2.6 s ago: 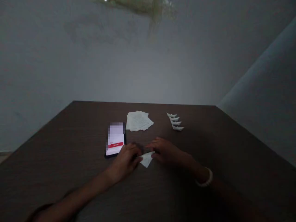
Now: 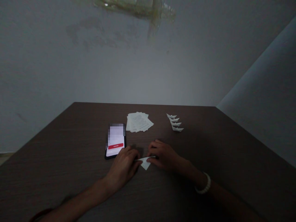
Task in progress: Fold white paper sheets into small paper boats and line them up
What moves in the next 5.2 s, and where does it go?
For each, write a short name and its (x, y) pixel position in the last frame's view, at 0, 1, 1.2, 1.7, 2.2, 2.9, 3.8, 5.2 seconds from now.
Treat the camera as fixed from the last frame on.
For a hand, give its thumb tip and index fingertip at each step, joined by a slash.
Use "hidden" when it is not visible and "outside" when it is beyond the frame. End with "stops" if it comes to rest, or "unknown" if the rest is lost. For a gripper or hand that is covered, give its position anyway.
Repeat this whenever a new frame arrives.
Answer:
small folded white paper: (146, 163) (147, 156) (147, 155) (148, 155) (146, 160) (146, 160) (146, 156) (145, 157)
left hand: (139, 160)/(139, 161) (139, 162)/(143, 161) (139, 163)/(143, 161) (138, 162)/(143, 159) (141, 165)/(146, 161) (142, 164)/(146, 165) (137, 160)/(143, 155) (135, 158)/(141, 154)
right hand: (148, 161)/(149, 157) (158, 164)/(146, 158) (159, 164)/(148, 158) (154, 161)/(153, 157) (153, 160)/(149, 160) (153, 159)/(152, 160) (158, 164)/(150, 162) (152, 168)/(145, 164)

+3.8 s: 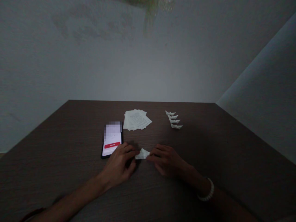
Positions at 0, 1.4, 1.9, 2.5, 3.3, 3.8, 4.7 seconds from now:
left hand: (134, 160)/(141, 154) (132, 158)/(138, 153) (133, 156)/(138, 157) (133, 162)/(139, 164) (133, 164)/(138, 159) (134, 166)/(137, 166) (134, 165)/(139, 165)
right hand: (155, 162)/(148, 161) (150, 167)/(142, 163) (150, 168)/(140, 161) (150, 167)/(139, 159) (149, 169)/(137, 157) (149, 169)/(138, 158) (149, 163)/(142, 158)

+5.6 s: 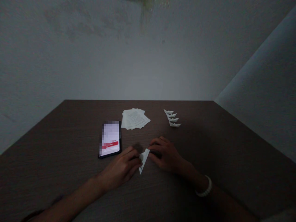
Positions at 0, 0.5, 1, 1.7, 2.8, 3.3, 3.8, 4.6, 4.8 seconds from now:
small folded white paper: (144, 159) (144, 159) (144, 159) (144, 160) (145, 160) (144, 158) (142, 155) (142, 151) (141, 149)
left hand: (141, 164)/(143, 166) (143, 167)/(145, 164) (142, 167)/(146, 163) (142, 167)/(147, 160) (142, 167)/(152, 157) (140, 163)/(145, 159) (142, 164)/(140, 162) (139, 156)/(137, 160) (139, 153)/(138, 155)
right hand: (150, 155)/(148, 151) (148, 152)/(148, 151) (151, 151)/(148, 154) (153, 152)/(148, 155) (155, 156)/(148, 155) (153, 157)/(153, 157) (151, 155)/(150, 157) (146, 155)/(147, 155) (147, 152)/(148, 153)

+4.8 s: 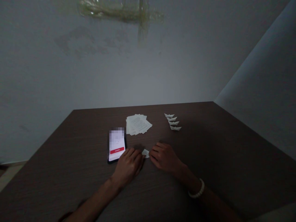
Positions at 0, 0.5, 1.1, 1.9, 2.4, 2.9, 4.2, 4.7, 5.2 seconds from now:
small folded white paper: (146, 154) (148, 150) (148, 152) (150, 155) (150, 156) (150, 155) (151, 157) (152, 155) (153, 152)
left hand: (143, 157)/(143, 159) (146, 153)/(147, 148) (145, 151)/(146, 151) (148, 151)/(151, 150) (145, 156)/(151, 155) (146, 161)/(151, 158) (150, 161)/(149, 153) (149, 156)/(151, 156) (151, 154)/(149, 162)
right hand: (151, 156)/(152, 157) (154, 153)/(152, 153) (153, 154)/(152, 156) (153, 152)/(152, 152) (154, 154)/(151, 153) (156, 155)/(152, 154) (154, 154)/(154, 151) (155, 152)/(155, 152) (156, 149)/(157, 152)

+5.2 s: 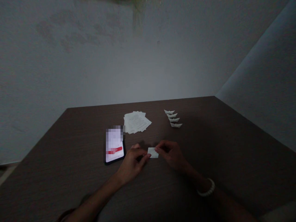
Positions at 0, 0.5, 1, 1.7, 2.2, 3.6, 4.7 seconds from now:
small folded white paper: (153, 152) (155, 156) (153, 157) (154, 157) (153, 158) (154, 159) (154, 161)
left hand: (150, 154)/(148, 163) (151, 156)/(150, 163) (151, 153)/(149, 159) (148, 153)/(147, 161) (147, 155)/(147, 157) (152, 170)/(155, 172) (152, 164)/(155, 162)
right hand: (156, 149)/(157, 152) (155, 151)/(156, 154) (154, 152)/(154, 155) (155, 151)/(154, 147) (155, 154)/(153, 154) (156, 155)/(154, 155) (163, 161)/(161, 164)

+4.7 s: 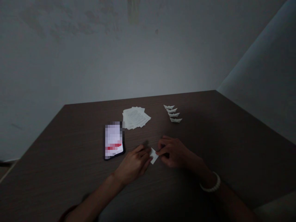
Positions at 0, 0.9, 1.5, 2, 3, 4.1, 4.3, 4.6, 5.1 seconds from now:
left hand: (152, 159)/(154, 157) (150, 160)/(152, 157) (151, 161)/(152, 157) (152, 163)/(151, 156) (148, 156)/(150, 157) (147, 154)/(149, 156) (149, 158)/(151, 158) (149, 159)/(152, 159) (148, 158)/(148, 160)
right hand: (163, 156)/(161, 159) (162, 156)/(160, 158) (155, 155)/(154, 154) (158, 159)/(158, 156) (158, 153)/(159, 153) (155, 154)/(156, 154) (155, 156)/(155, 156) (155, 157)/(155, 157) (157, 157)/(158, 156)

